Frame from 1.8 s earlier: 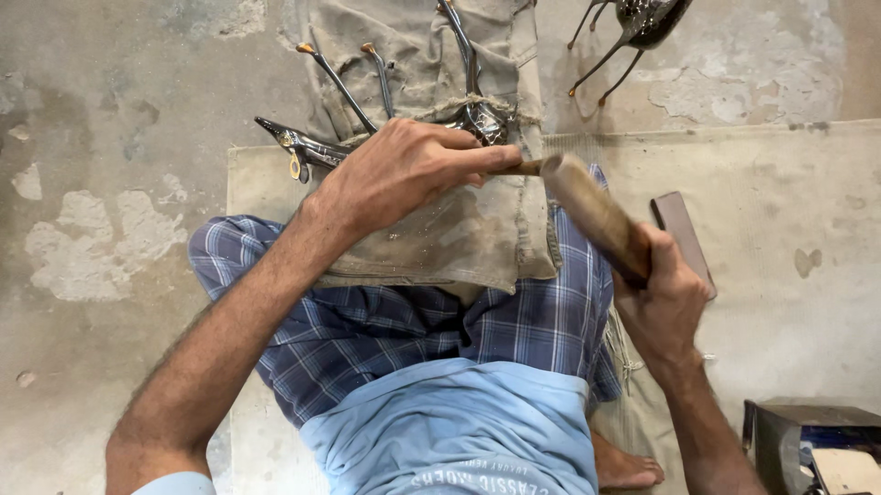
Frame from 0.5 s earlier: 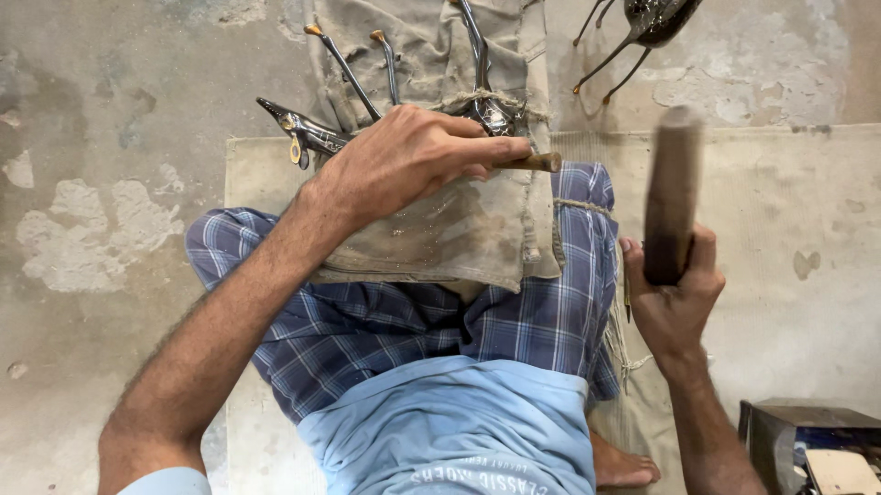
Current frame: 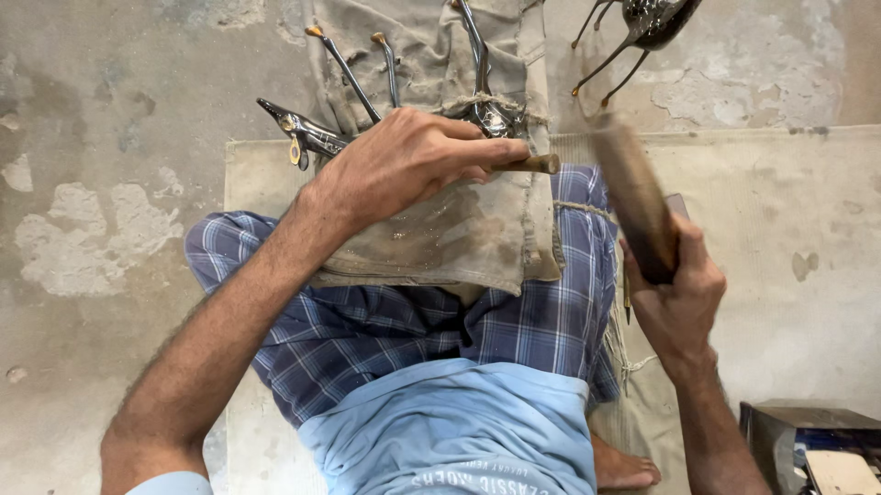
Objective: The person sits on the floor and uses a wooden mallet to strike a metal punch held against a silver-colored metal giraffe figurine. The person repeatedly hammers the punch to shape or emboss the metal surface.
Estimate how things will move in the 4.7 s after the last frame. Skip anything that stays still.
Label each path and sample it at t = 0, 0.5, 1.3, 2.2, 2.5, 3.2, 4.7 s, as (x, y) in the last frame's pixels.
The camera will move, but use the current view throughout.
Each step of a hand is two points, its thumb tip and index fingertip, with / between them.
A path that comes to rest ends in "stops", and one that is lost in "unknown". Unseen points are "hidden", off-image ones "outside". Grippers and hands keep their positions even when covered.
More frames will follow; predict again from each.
wooden mallet stick: (639, 206) (615, 209) (630, 202) (642, 200) (614, 199) (613, 194) (684, 202)
metal punch: (516, 164) (514, 162) (514, 162) (510, 152) (510, 149) (508, 147) (502, 158)
left hand: (483, 176)/(526, 155) (484, 179)/(528, 151) (478, 174)/(528, 148) (480, 179)/(521, 141) (478, 180)/(523, 135) (475, 179)/(518, 136) (469, 182)/(510, 146)
right hand: (628, 247)/(665, 226) (620, 255)/(651, 223) (620, 252)/(657, 221) (612, 265)/(652, 222) (643, 258)/(679, 195) (640, 260)/(664, 195) (646, 248)/(691, 188)

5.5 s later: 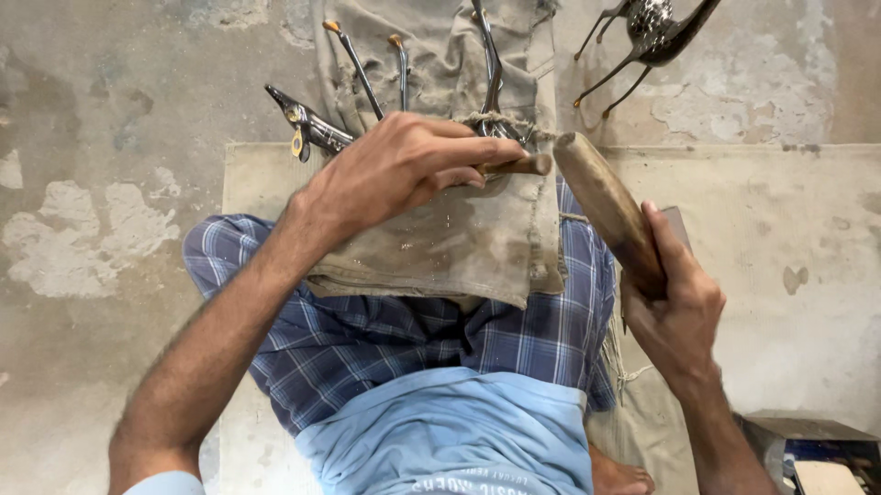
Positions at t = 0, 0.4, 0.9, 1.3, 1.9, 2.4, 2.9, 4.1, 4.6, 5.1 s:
wooden mallet stick: (615, 217) (687, 227) (528, 71) (549, 82) (646, 75) (680, 208) (657, 182) (731, 200) (687, 191) (640, 196)
metal punch: (509, 166) (432, 130) (260, 122) (313, 149) (369, 217) (581, 133) (578, 155) (584, 157) (577, 158) (576, 154)
silver metal giraffe figurine: (421, 153) (421, 153) (439, 160) (468, 185) (451, 176) stops
left hand: (484, 188)/(525, 156) (428, 148)/(435, 106) (280, 154)/(265, 109) (329, 193)/(317, 142) (368, 252)/(371, 202) (571, 172)/(590, 108) (565, 176)/(588, 130) (548, 174)/(594, 135) (539, 180)/(584, 139) (538, 179)/(582, 137)
right hand: (632, 273)/(660, 214) (577, 270)/(585, 256) (540, 169)/(546, 114) (563, 166)/(551, 106) (617, 127)/(630, 79) (596, 258)/(605, 256) (629, 249)/(672, 205) (673, 240)/(739, 199) (668, 248)/(729, 208) (671, 250)/(701, 201)

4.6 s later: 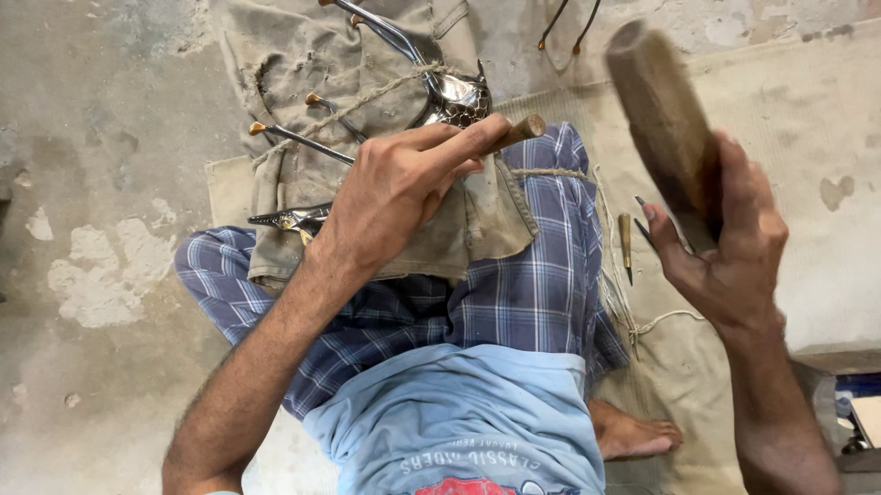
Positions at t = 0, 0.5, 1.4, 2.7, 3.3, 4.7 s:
wooden mallet stick: (669, 138) (618, 152) (705, 129) (664, 131) (632, 139) (606, 154)
metal punch: (507, 138) (502, 134) (493, 135) (488, 135) (490, 138) (481, 140)
left hand: (475, 169)/(504, 116) (472, 169)/(498, 116) (468, 168)/(489, 114) (460, 171)/(484, 120) (462, 170)/(487, 120) (457, 173)/(478, 118)
right hand: (663, 207)/(717, 152) (672, 206)/(686, 147) (686, 184)/(707, 131) (680, 186)/(722, 122) (687, 184)/(728, 119) (664, 189)/(680, 137)

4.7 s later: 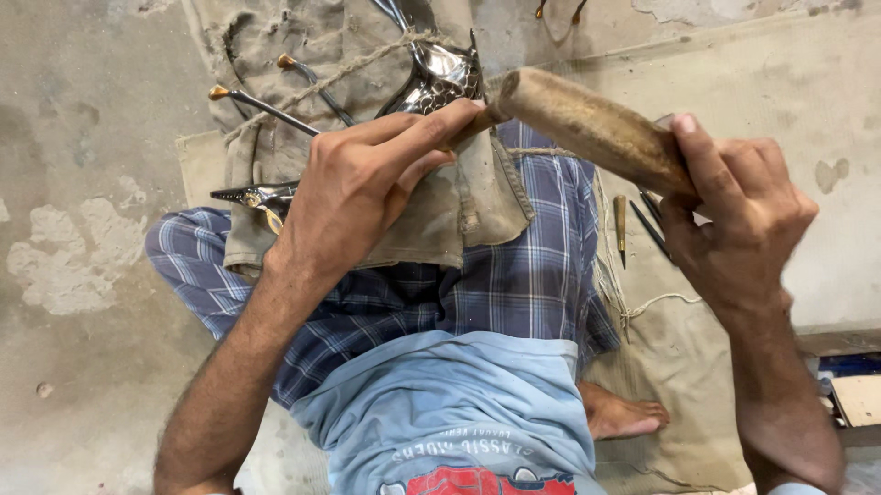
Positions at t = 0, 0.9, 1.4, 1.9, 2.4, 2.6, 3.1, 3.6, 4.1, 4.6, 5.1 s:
wooden mallet stick: (608, 140) (694, 124) (759, 187) (731, 134) (599, 178) (713, 164) (667, 158) (605, 171) (602, 179) (605, 170) (690, 140)
metal punch: (478, 124) (477, 124) (477, 138) (501, 149) (506, 148) (504, 150) (507, 153) (505, 147) (503, 149) (486, 134) (437, 73)
left hand: (451, 160)/(475, 100) (451, 163)/(475, 101) (454, 169)/(480, 118) (447, 171)/(495, 128) (441, 169)/(494, 131) (444, 171)/(497, 131) (445, 169)/(499, 133) (442, 166)/(495, 132) (437, 168)/(496, 133) (436, 151)/(476, 113) (447, 125)/(423, 45)
right hand: (667, 177)/(690, 124) (657, 188)/(694, 124) (619, 246)/(648, 215) (613, 219)/(640, 196) (618, 202)/(639, 186) (628, 206)/(651, 183) (625, 207)/(670, 165) (628, 211)/(654, 176) (619, 209)/(643, 173) (628, 224)/(644, 166) (564, 235)/(577, 205)

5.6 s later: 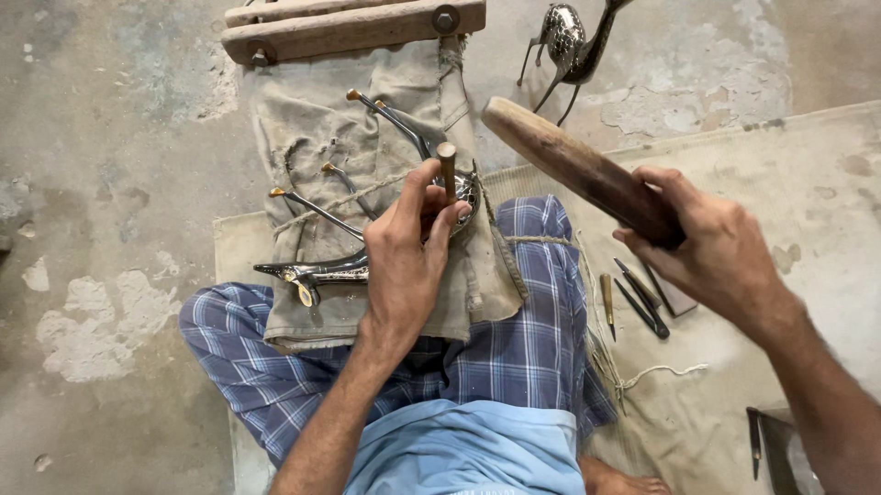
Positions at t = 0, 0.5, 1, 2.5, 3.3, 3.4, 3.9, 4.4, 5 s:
wooden mallet stick: (589, 173) (623, 152) (595, 129) (592, 131) (592, 133) (616, 72) (627, 79) (598, 121) (615, 100)
right hand: (626, 236)/(642, 180) (657, 189)/(628, 126) (676, 158)/(623, 74) (685, 153)/(624, 83) (684, 162)/(631, 86) (679, 153)/(648, 61) (677, 160)/(652, 72) (693, 164)/(642, 82) (693, 165)/(656, 71)

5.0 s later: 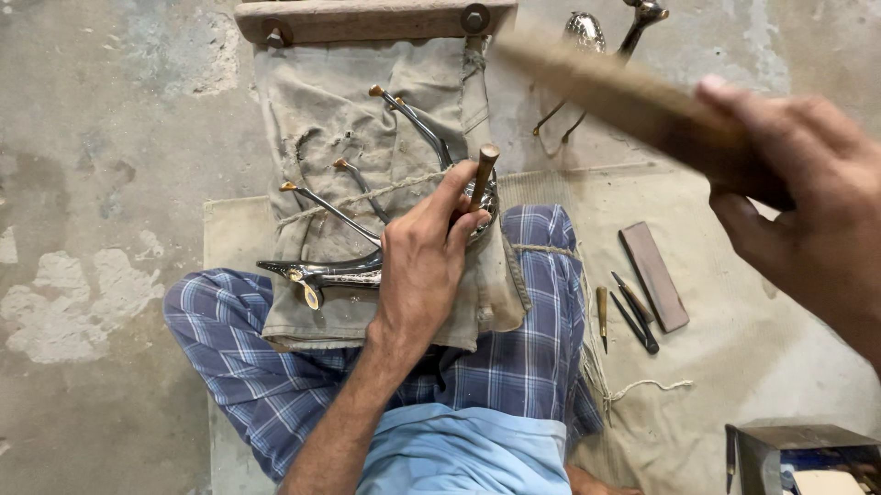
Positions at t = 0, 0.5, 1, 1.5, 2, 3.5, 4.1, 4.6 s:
wooden mallet stick: (650, 117) (646, 121) (630, 126) (630, 136) (622, 141) (609, 146) (661, 84) (626, 127)
right hand: (717, 188)/(699, 93) (710, 192)/(706, 88) (710, 184)/(682, 97) (712, 183)/(685, 97) (721, 184)/(683, 106) (720, 179)/(654, 110) (695, 159)/(708, 54) (710, 180)/(673, 91)

